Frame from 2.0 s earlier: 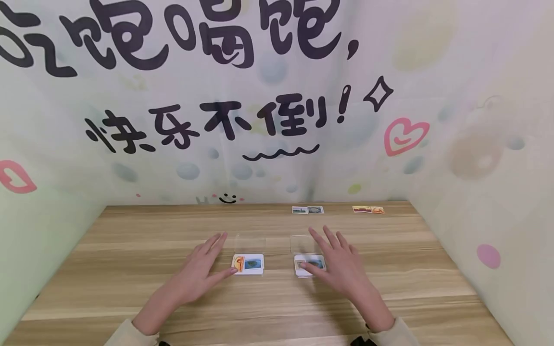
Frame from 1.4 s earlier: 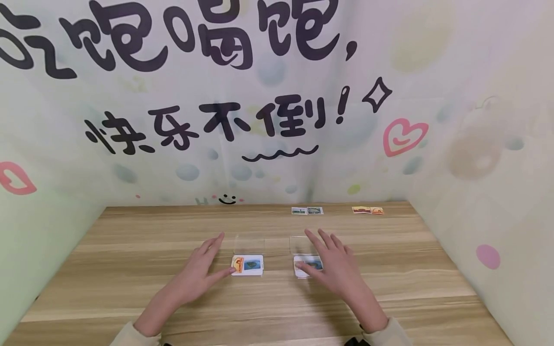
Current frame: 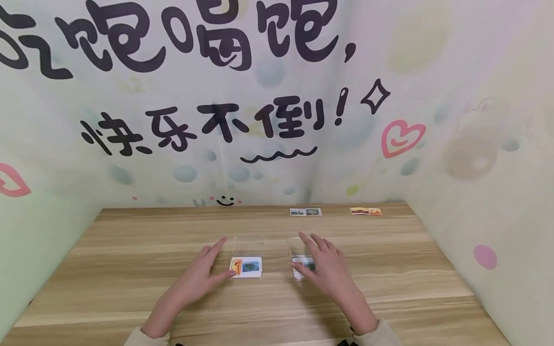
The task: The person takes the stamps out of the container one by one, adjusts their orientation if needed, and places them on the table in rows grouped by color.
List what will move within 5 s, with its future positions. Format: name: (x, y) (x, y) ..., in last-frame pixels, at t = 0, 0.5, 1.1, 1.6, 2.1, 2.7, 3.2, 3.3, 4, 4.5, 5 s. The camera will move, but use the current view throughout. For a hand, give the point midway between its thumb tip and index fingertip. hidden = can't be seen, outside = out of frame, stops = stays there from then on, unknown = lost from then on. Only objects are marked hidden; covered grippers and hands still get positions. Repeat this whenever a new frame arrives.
left hand: (230, 255) (230, 256) (233, 258) (234, 258) (235, 262) (234, 266) stops
right hand: (295, 248) (292, 248) (290, 248) (285, 249) (282, 251) (276, 252) (272, 254) (271, 255) (265, 257) (263, 259) (261, 260)

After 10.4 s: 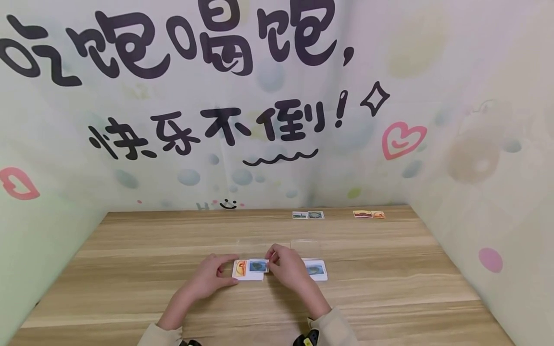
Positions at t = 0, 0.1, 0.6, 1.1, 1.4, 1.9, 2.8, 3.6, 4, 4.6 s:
blue-green postage stamp: (258, 266) (258, 266) (260, 263) (261, 262) (262, 260) (265, 258) (269, 254) (272, 253) (274, 252) (276, 250)
right hand: (265, 262) (266, 262) (267, 260) (268, 259) (269, 257) (272, 255) (275, 253) (279, 251) (281, 249) (283, 247)

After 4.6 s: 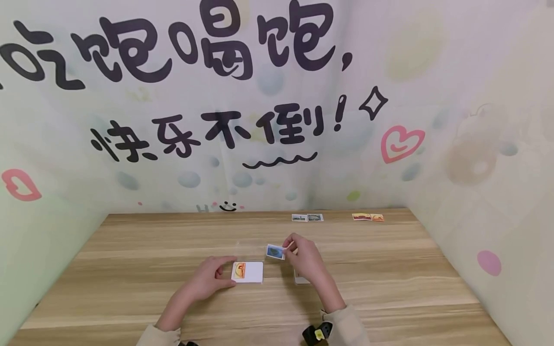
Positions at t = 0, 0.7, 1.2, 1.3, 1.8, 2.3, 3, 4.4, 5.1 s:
blue-green postage stamp: (275, 252) (279, 250) (280, 250) (281, 250) (283, 248) (283, 247) (283, 245) (287, 237) (287, 234)
right hand: (282, 249) (285, 248) (287, 247) (287, 247) (289, 246) (290, 245) (290, 243) (295, 235) (294, 231)

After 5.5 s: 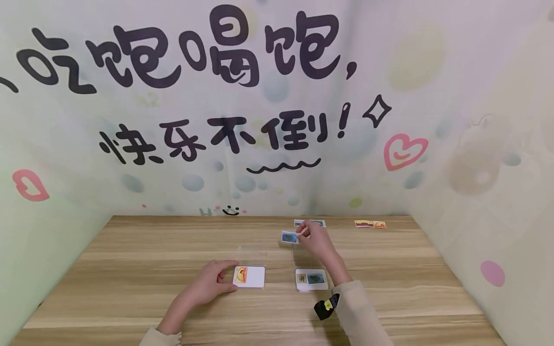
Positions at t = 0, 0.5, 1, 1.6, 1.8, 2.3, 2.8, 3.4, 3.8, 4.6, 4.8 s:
blue-green postage stamp: (290, 237) (288, 234) (288, 232) (289, 229) (289, 229) (288, 227) (287, 225) stops
right hand: (297, 235) (296, 231) (296, 229) (297, 227) (296, 226) (295, 224) (295, 222) stops

